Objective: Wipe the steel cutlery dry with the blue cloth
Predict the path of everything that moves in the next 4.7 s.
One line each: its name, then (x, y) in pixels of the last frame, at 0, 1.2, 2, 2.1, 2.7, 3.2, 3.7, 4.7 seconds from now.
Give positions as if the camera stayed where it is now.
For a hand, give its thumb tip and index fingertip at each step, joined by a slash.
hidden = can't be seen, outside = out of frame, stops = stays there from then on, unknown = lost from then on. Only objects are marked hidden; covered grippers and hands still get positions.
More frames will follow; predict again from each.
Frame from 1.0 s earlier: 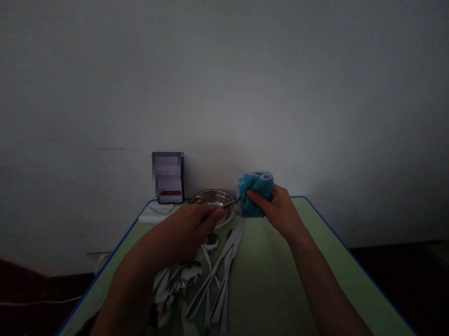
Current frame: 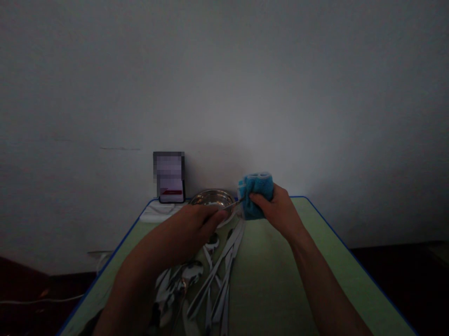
right hand: (252, 194)/(253, 197) (245, 197)/(247, 193) (249, 196)/(249, 197) (249, 196)/(248, 198) (247, 197)/(246, 193) stops

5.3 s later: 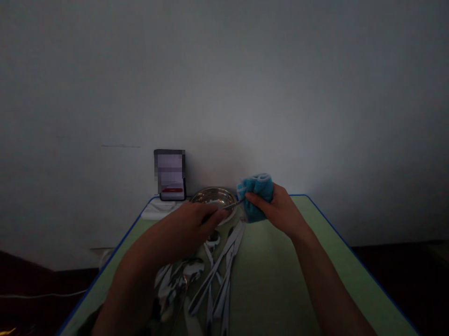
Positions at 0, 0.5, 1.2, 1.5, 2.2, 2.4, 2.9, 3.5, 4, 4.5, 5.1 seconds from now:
blue cloth: (255, 195) (256, 195) (285, 189) (299, 181) (278, 203) (280, 195) (288, 176) (265, 186) (249, 225) (280, 218) (270, 221)
long-handled steel spoon: (235, 203) (236, 203) (247, 204) (264, 213) (242, 188) (244, 189) (265, 209) (259, 187) (233, 222) (234, 204) (240, 221)
left hand: (229, 214)/(216, 234) (229, 214)/(216, 235) (202, 223)/(209, 222) unknown
right hand: (247, 195)/(247, 192) (250, 196)/(247, 195) (278, 189)/(274, 187) (293, 174)/(286, 176) (268, 204)/(262, 198) (273, 195)/(267, 187) (290, 164)/(283, 163) (264, 175)/(256, 176) (243, 236)/(231, 218) (276, 224)/(269, 218) (263, 231)/(257, 222)

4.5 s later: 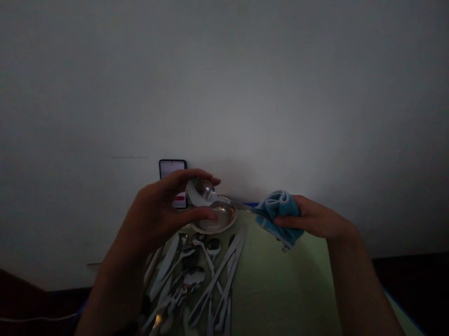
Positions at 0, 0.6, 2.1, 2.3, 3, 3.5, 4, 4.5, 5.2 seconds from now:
blue cloth: (279, 217) (270, 221) (270, 220) (272, 229) (274, 220) (261, 208) (282, 188) (242, 222) (267, 240)
long-handled steel spoon: (234, 203) (241, 222) (233, 207) (241, 212) (244, 208) (237, 204) (227, 228) (203, 203) (227, 206)
left hand: (218, 213)/(212, 180) (224, 229)/(230, 218) (220, 210)/(217, 202) (233, 213)/(233, 205) (229, 211)/(223, 204) (229, 207)/(220, 202) (216, 222)/(213, 216) (217, 204)/(213, 202) (224, 201)/(221, 205)
right hand: (276, 224)/(269, 219) (263, 231)/(258, 223) (266, 214)/(262, 216) (263, 223)/(261, 225) (275, 219)/(262, 207) (263, 226)/(252, 190) (288, 175)/(283, 173) (278, 226)/(253, 222) (256, 213)/(259, 223)

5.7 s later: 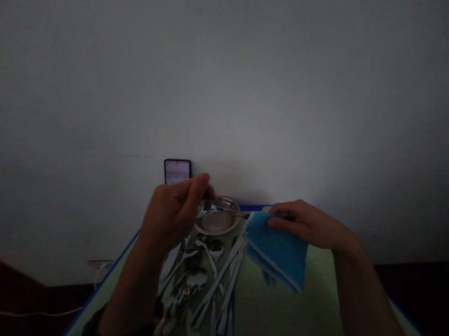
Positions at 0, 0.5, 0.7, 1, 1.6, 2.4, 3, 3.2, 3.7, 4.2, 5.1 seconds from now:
blue cloth: (276, 248) (282, 247) (282, 245) (264, 254) (258, 184) (249, 196) (299, 172) (290, 177) (258, 193) (265, 221) (269, 187)
long-handled steel spoon: (237, 213) (240, 211) (240, 209) (234, 211) (270, 195) (241, 200) (237, 192) (236, 191) (240, 211) (239, 210) (239, 202)
left hand: (212, 179)/(215, 202) (220, 182)/(220, 202) (210, 177)/(214, 198) (228, 183)/(230, 199) (251, 215)/(246, 236) (240, 205)/(231, 238) (227, 199)/(213, 227) (226, 198)/(214, 224) (240, 218)/(224, 242) (225, 213)/(212, 232) (228, 208)/(223, 227)
right hand: (266, 223)/(268, 231) (267, 223)/(267, 230) (271, 219)/(271, 226) (254, 225)/(254, 230) (272, 180)/(270, 179) (263, 191)/(257, 189) (313, 172)/(302, 169) (304, 175)/(297, 171) (266, 183)/(261, 184) (269, 213)/(265, 213) (279, 180)/(273, 181)

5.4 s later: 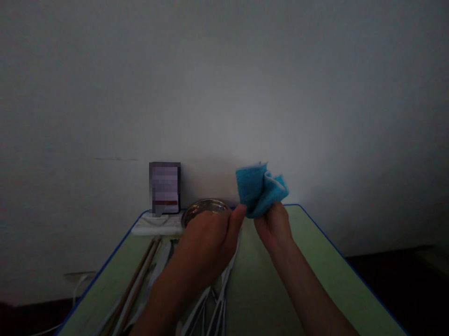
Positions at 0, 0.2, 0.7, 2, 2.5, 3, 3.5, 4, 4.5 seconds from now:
blue cloth: (260, 189) (252, 190) (245, 183) (238, 186) (245, 203) (234, 194) (251, 219) (249, 192) (258, 191)
long-handled steel spoon: (235, 202) (240, 199) (249, 190) hidden (224, 203) (225, 202) (226, 202) (227, 202) (243, 210)
left hand: (246, 211)/(238, 237) (251, 218)/(243, 235) (231, 196)/(222, 225) (216, 202)/(215, 226) (223, 204)/(215, 231) (217, 199)/(206, 223) (221, 209)/(223, 226) (221, 202)/(221, 219) (239, 212)/(238, 230)
right hand: (261, 185)/(260, 179) (257, 187)/(254, 185) (261, 182)/(256, 173) (246, 207)/(238, 192) (251, 204)/(247, 201) (242, 213)/(239, 210) (258, 203)/(256, 197) (263, 186)/(268, 178) (268, 181)/(258, 183)

